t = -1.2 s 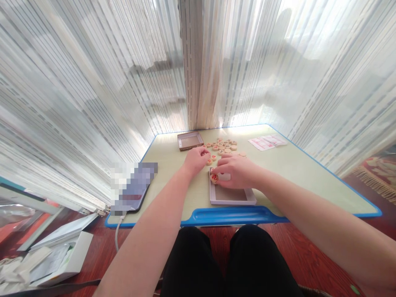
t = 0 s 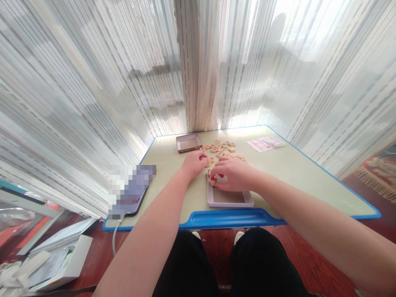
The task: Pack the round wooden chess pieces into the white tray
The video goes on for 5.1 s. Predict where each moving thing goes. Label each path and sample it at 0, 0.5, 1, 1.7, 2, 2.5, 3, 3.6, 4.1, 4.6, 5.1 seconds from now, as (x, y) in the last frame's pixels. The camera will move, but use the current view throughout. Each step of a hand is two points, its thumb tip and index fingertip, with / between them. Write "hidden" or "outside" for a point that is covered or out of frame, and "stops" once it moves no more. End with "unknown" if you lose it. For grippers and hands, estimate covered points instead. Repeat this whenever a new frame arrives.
right hand: (217, 182)/(213, 180) (231, 148)/(226, 149) (237, 145)/(233, 146) (227, 155)/(223, 157) (225, 157)/(222, 159) (224, 158)/(222, 160) (225, 154)/(222, 157) (232, 149)/(230, 152) (234, 148)/(233, 151) (239, 142)/(238, 146) (234, 146)/(233, 151)

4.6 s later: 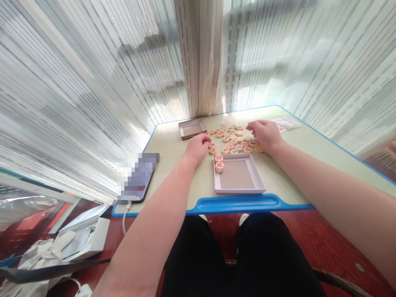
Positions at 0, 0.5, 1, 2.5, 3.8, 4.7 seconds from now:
left hand: (207, 143)/(211, 141) (206, 143)/(211, 141) (210, 141)/(212, 135) (186, 144)/(185, 147) (173, 154)/(173, 159) (175, 154)/(174, 157)
right hand: (249, 123)/(247, 128) (243, 128)/(242, 133) (233, 151)/(229, 154) (217, 146)/(218, 150) stops

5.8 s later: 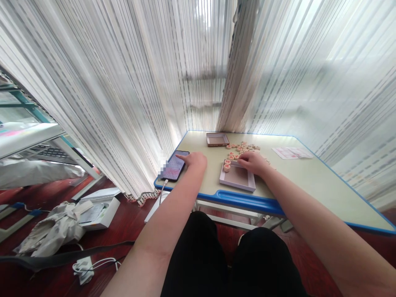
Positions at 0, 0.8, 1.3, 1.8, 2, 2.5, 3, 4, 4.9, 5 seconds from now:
left hand: (201, 157)/(199, 160) (200, 158)/(199, 160) (207, 157)/(205, 159) (211, 158)/(208, 160) (213, 158)/(210, 161) (221, 158)/(215, 163) (220, 157)/(214, 163) (216, 155)/(211, 161) (217, 152)/(212, 157) (219, 154)/(216, 159)
right hand: (239, 160)/(239, 163) (239, 160)/(239, 163) (239, 160)/(239, 163) (240, 160)/(239, 164) (241, 162)/(238, 164) (238, 162)/(236, 164) (240, 158)/(240, 163) (238, 154)/(231, 154) (243, 157)/(235, 159) (243, 156)/(235, 158)

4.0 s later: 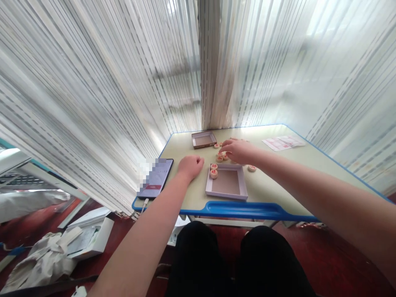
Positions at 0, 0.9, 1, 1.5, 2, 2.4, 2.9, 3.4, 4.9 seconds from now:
round wooden chess piece with red character: hidden hidden hidden hidden (228, 148) (219, 173) (218, 181) (215, 181) (210, 179)
left hand: (203, 158)/(199, 166) (204, 154)/(200, 161) (206, 156)/(204, 163) (216, 162)/(214, 166) (213, 164)/(211, 167) (206, 162)/(205, 165) stops
right hand: (226, 154)/(219, 154) (232, 157)/(225, 160) (232, 155)/(225, 158) (234, 152)/(227, 152) (231, 148)/(226, 149) (222, 171)/(219, 174) (222, 181)/(219, 184) (219, 180)/(216, 182) (213, 179)/(212, 181)

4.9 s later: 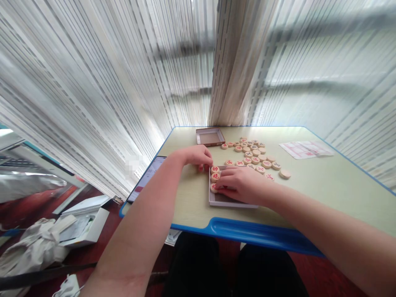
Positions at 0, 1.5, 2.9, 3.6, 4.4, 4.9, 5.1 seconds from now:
round wooden chess piece with red character: hidden hidden hidden hidden (241, 158) (230, 163) (222, 179)
right hand: (219, 189)/(217, 191) (251, 148)/(249, 152) (242, 153)/(237, 155) (243, 151)/(238, 153) (240, 156)/(240, 157) (234, 162)/(232, 162) (223, 182)/(221, 183)

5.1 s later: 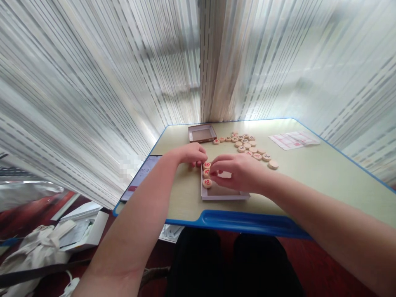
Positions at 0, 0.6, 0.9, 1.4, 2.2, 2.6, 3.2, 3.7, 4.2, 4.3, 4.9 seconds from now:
round wooden chess piece with red character: (212, 173) (207, 183) stops
left hand: (203, 162)/(202, 164) (203, 162)/(202, 164) (203, 162)/(202, 164) (202, 162)/(202, 164) (203, 161)/(202, 164) (208, 160)/(204, 163) (205, 162)/(204, 165) (205, 162)/(204, 165) (208, 148)/(208, 154) (211, 143)/(214, 147) (208, 141)/(214, 144)
right hand: (213, 176)/(212, 177) (208, 184)/(207, 185) (208, 184)/(206, 185) (207, 185)/(208, 184) (208, 186)/(205, 175) (221, 154)/(219, 155) (213, 175)/(210, 177) (214, 176)/(210, 178) (225, 151)/(219, 152) (228, 148)/(221, 145) (233, 146)/(225, 147)

